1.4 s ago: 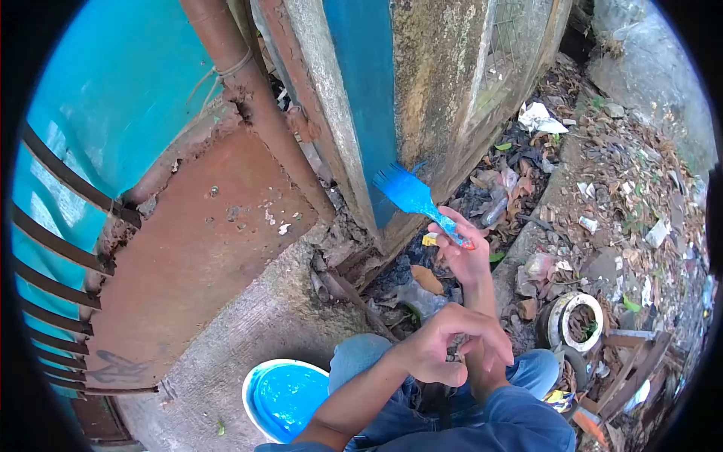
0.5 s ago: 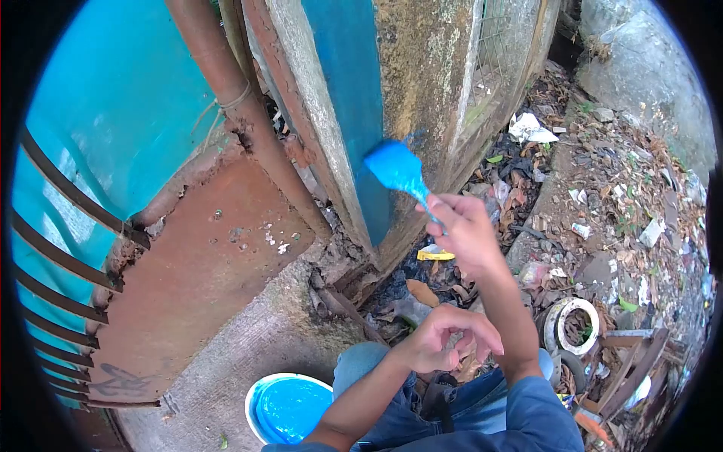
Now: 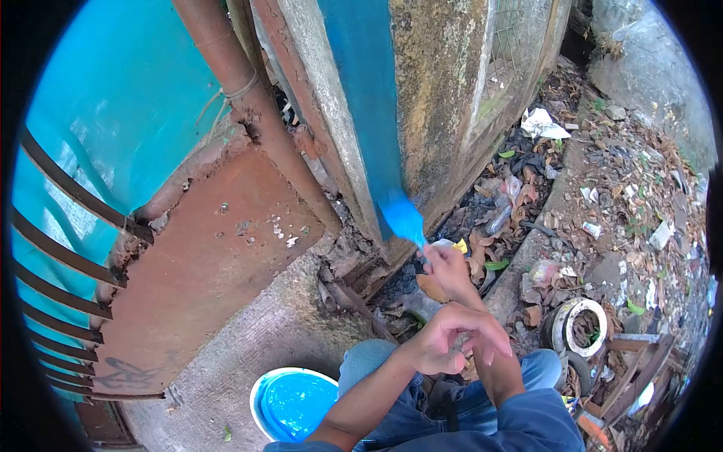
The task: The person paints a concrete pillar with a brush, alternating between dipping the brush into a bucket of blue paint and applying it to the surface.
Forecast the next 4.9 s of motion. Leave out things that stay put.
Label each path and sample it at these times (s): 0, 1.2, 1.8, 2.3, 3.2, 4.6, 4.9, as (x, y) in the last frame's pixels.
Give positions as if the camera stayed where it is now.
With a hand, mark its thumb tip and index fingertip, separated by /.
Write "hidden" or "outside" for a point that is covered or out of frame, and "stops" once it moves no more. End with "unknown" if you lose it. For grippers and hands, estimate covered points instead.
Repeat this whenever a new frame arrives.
blue paintbrush: (410, 226) (410, 235) (411, 205) (414, 173) outside outside outside
right hand: (426, 248)/(420, 257) (424, 253)/(417, 259) (428, 218)/(423, 228) (435, 202)/(425, 208) (519, 20)/(493, 38) outside outside/(446, 12)

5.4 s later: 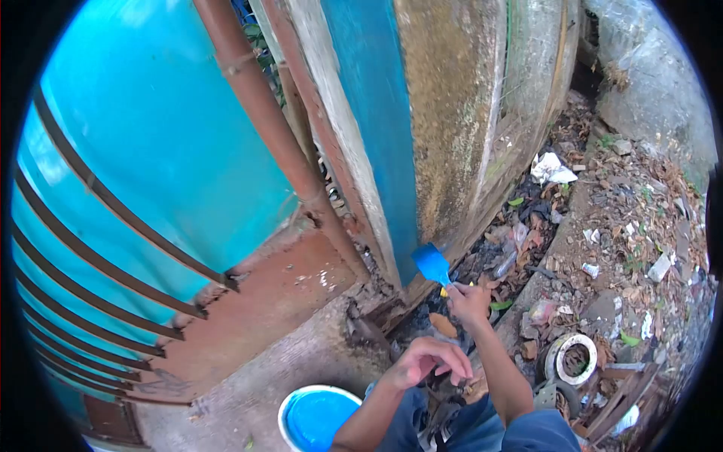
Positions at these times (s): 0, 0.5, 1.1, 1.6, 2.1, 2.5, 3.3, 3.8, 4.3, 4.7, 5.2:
blue paintbrush: (437, 271) outside (433, 114) hidden hidden outside hidden (457, 32) hidden hidden outside
right hand: (449, 280)/(446, 292) outside (465, 141)/(455, 168) unknown

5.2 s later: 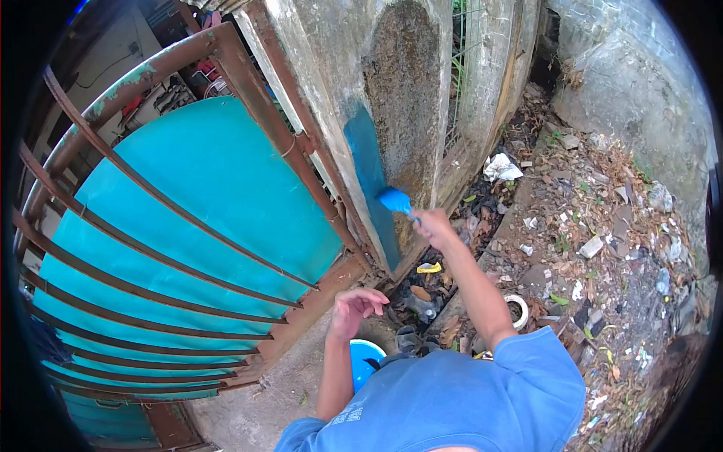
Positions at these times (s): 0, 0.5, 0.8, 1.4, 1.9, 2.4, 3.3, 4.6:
blue paintbrush: (401, 205) (378, 109) (385, 195) (382, 159) (391, 226) (386, 282) (359, 382) (373, 377)
right hand: (412, 213)/(411, 218) (403, 133)/(395, 138) (398, 211)/(395, 217) (396, 176)/(393, 178) (402, 236)/(403, 242) (399, 288)/(400, 291) (364, 382)/(368, 379) (378, 378)/(384, 374)

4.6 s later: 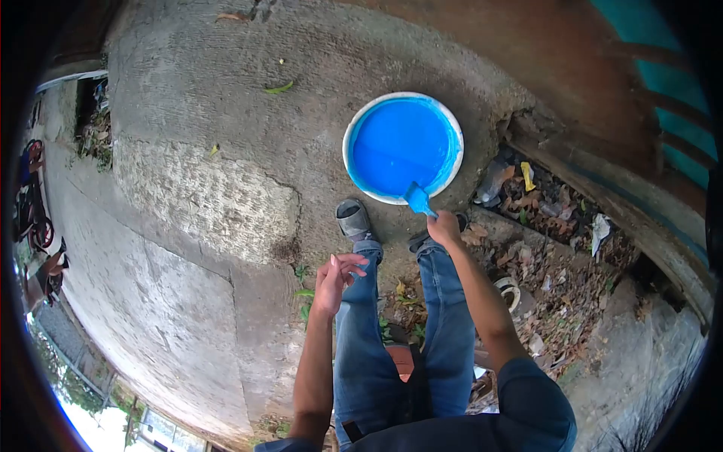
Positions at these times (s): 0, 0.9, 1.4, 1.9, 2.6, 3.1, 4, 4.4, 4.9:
blue paintbrush: (420, 202) (425, 191) (599, 314) hidden hidden hidden hidden hidden hidden
left hand: (333, 257)/(361, 260) (338, 266)/(365, 268) (425, 357)/(455, 331) unknown
right hand: (428, 217)/(434, 219) (438, 212)/(440, 214) (591, 345)/(577, 350) unknown

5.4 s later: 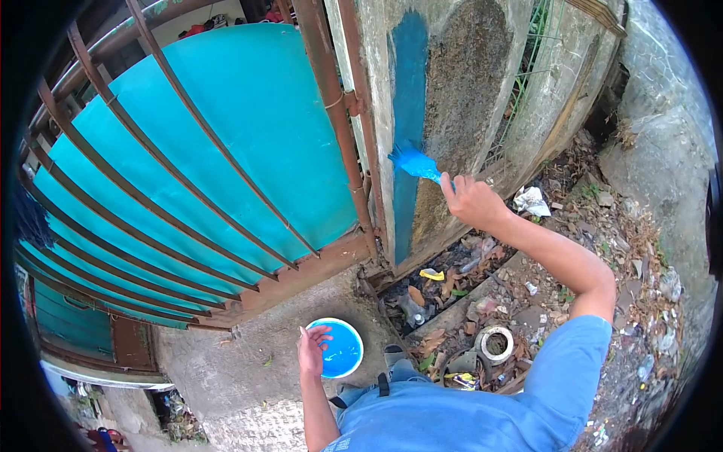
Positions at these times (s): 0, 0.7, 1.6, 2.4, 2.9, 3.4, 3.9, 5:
blue paintbrush: (423, 167) (415, 94) (417, 90) (409, 112) (412, 170) (436, 59) (419, 112) (410, 117)
right hand: (458, 195)/(450, 174) (469, 133)/(457, 108) (471, 130)/(460, 105) (458, 138)/(449, 118) (452, 192)/(443, 174) (491, 74)/(479, 58) (466, 148)/(456, 123) (460, 140)/(450, 119)

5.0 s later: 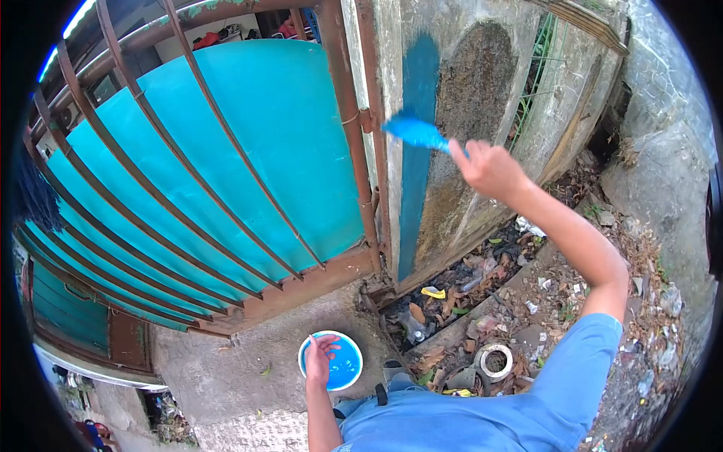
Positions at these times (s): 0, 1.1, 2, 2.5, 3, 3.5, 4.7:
blue paintbrush: (423, 136) (440, 147) (442, 135) (447, 127) (453, 83) (456, 108) outside
left hand: (308, 336)/(333, 337) (325, 317)/(352, 318) (336, 276)/(365, 283) (344, 202)/(353, 199) (348, 129)/(345, 106) (353, 190)/(355, 178) (337, 188)/(344, 181)
right hand: (468, 159)/(459, 138) (479, 177)/(470, 156) (473, 171)/(470, 148) (486, 148)/(475, 126) (492, 126)/(486, 103) (494, 130)/(487, 111) (510, 8)/outside

